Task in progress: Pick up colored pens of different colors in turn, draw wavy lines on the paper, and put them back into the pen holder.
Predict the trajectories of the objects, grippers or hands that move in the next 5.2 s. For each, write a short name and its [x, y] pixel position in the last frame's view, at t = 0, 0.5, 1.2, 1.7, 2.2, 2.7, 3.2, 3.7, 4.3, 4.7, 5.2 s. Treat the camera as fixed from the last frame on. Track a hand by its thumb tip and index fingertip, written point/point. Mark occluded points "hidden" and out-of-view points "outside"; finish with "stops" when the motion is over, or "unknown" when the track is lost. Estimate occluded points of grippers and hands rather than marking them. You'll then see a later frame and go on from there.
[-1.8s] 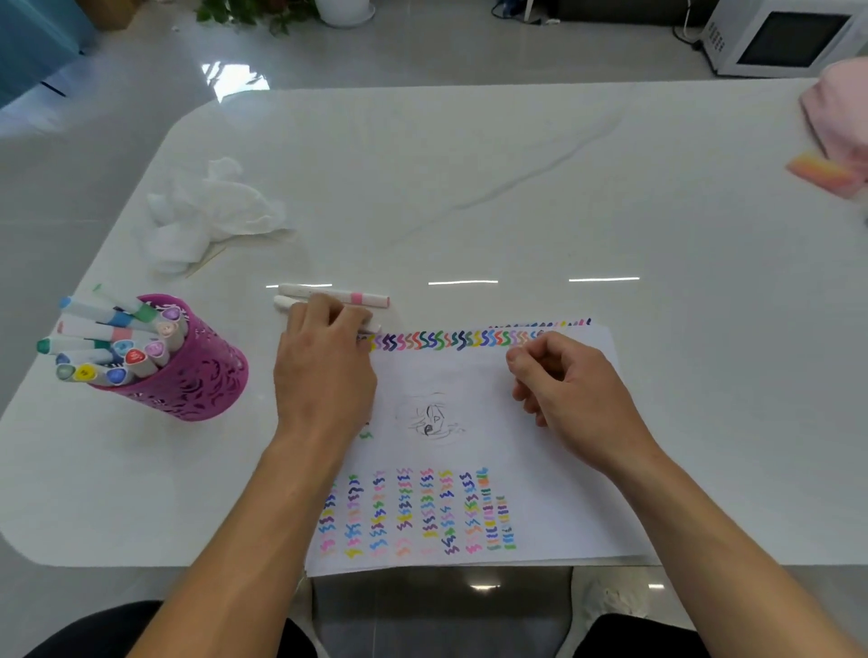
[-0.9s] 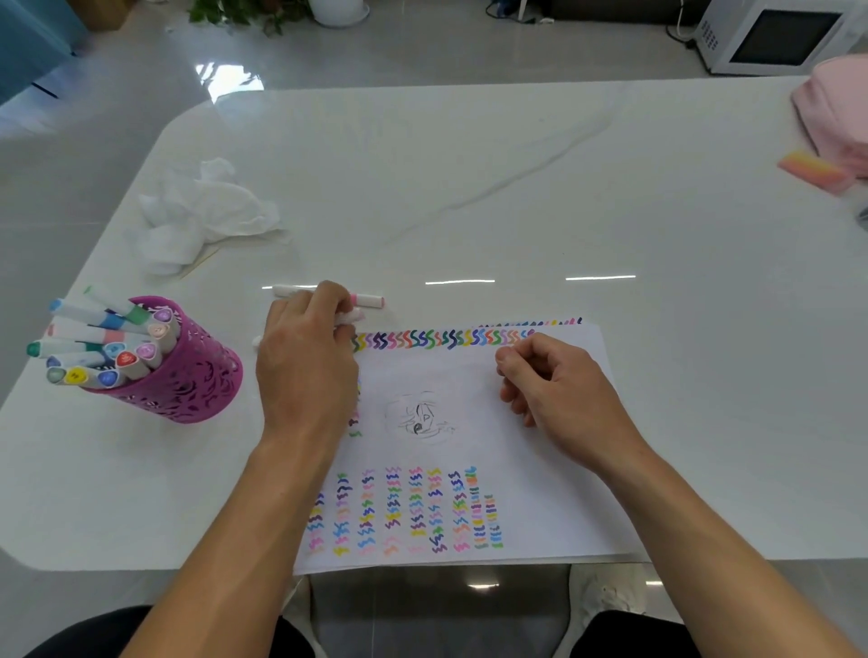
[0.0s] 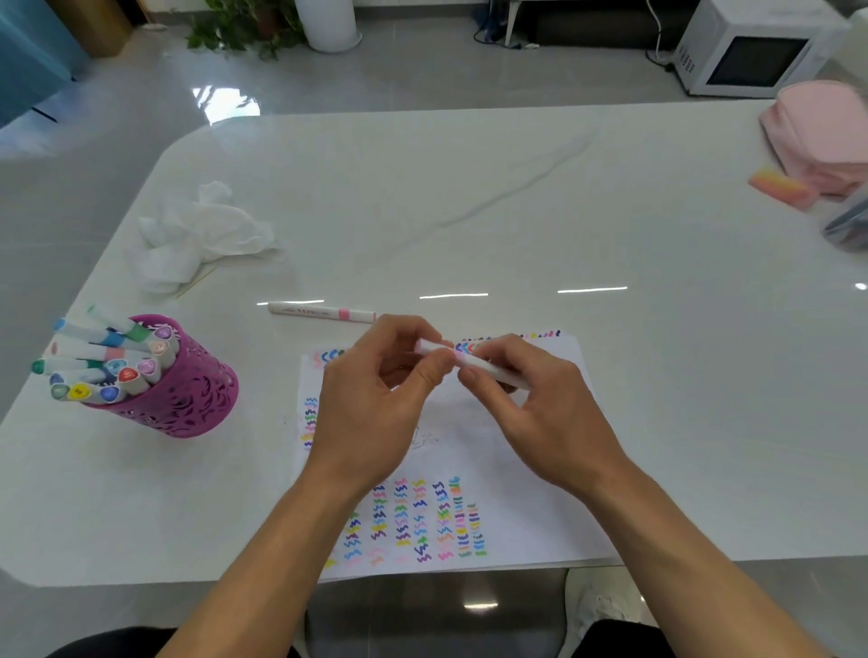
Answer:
white marker with light purple band: [472, 364] [489, 407] [512, 407] [556, 352] [571, 342] [573, 369] [564, 369] [569, 373] [581, 345] [560, 339] [543, 342]
left hand: [448, 354]/[440, 343] [464, 393]/[474, 393] [445, 378]/[461, 379] [441, 377]/[446, 356] [436, 395]/[444, 382] [436, 392]/[442, 382] [432, 394]/[441, 386] [434, 393]/[439, 383] [432, 387]/[440, 371] [443, 363]/[453, 349] [452, 365]/[470, 361]
right hand: [460, 371]/[466, 367] [464, 405]/[483, 415] [476, 387]/[547, 430] [559, 355]/[537, 324] [545, 338]/[551, 352] [541, 355]/[548, 359] [531, 353]/[542, 363] [534, 362]/[547, 372] [532, 342]/[543, 342] [535, 330]/[525, 335] [518, 334]/[513, 345]

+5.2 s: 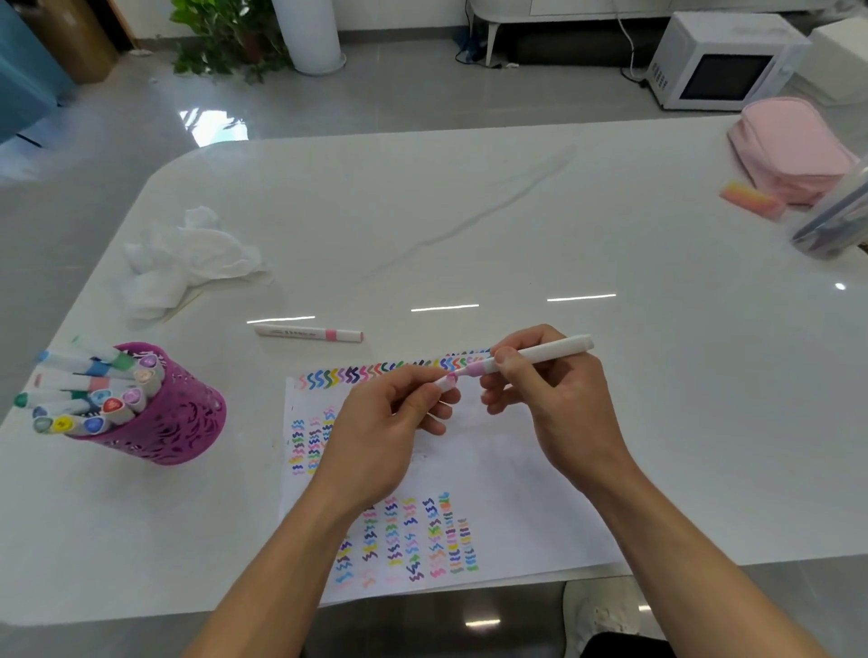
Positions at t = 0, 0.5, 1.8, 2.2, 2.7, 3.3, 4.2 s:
white marker with light purple band: [526, 357] [494, 372] [68, 343] [130, 347] [138, 354] [146, 362] [146, 362]
white marker with pink band: [309, 332] [309, 332] [309, 332] [309, 332] [309, 332] [309, 332] [291, 352]
left hand: [438, 383]/[456, 377] [430, 388]/[456, 383] [27, 312]/[47, 286] [117, 341]/[124, 295] [168, 361]/[156, 312] [321, 372]/[335, 332] [323, 365]/[331, 352]
right hand: [501, 350]/[496, 362] [481, 367]/[476, 376] [424, 378]/[413, 393] [432, 368]/[415, 383] [438, 367]/[420, 381] [475, 364]/[459, 380] [472, 387]/[462, 404]

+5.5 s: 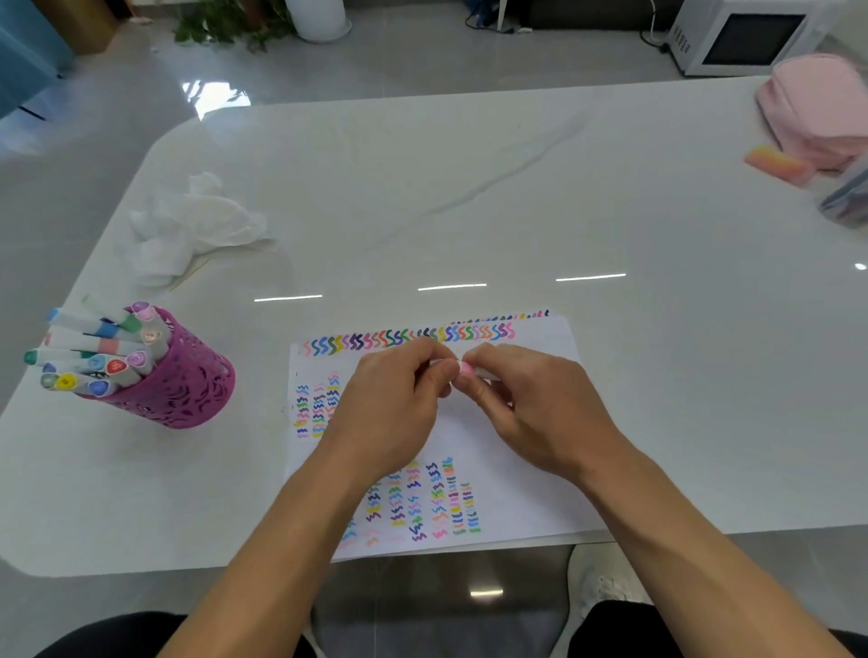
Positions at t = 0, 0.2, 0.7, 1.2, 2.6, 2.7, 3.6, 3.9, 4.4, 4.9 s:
white marker with pink band: [481, 377] [485, 382] [489, 380] [532, 361] [565, 345] [568, 346] [555, 309] [525, 318] [506, 329] [488, 331]
left hand: [447, 357]/[461, 371] [445, 361]/[460, 375] [441, 357]/[454, 358] [430, 361]/[439, 348] [426, 365]/[436, 346] [426, 365]/[436, 346] [429, 342]/[438, 335] [442, 347]/[456, 342] [440, 349]/[464, 338] [439, 347]/[450, 336]
right hand: [459, 372]/[467, 374] [459, 375]/[487, 391] [456, 373]/[485, 391] [529, 330]/[507, 324] [530, 331]/[533, 336] [532, 331]/[538, 338] [530, 306]/[513, 308] [505, 318]/[493, 323] [488, 328]/[481, 338] [469, 330]/[456, 336]

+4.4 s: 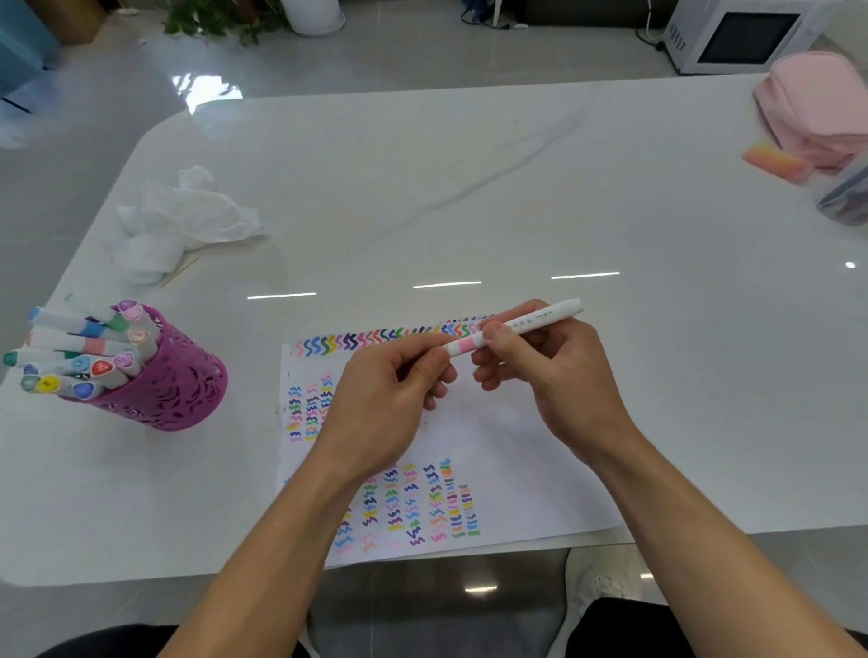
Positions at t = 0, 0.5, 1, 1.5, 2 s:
white marker with pink band: [509, 328] [490, 330] [188, 282] [108, 293] hidden
left hand: [440, 349]/[465, 338] [440, 346]/[451, 335] [187, 262]/[171, 234] [87, 281]/[98, 238] [125, 318]/[128, 284]
right hand: [490, 326]/[482, 337] [470, 329]/[456, 335] [433, 355]/[426, 342] [415, 365]/[407, 355] [412, 364]/[404, 356]

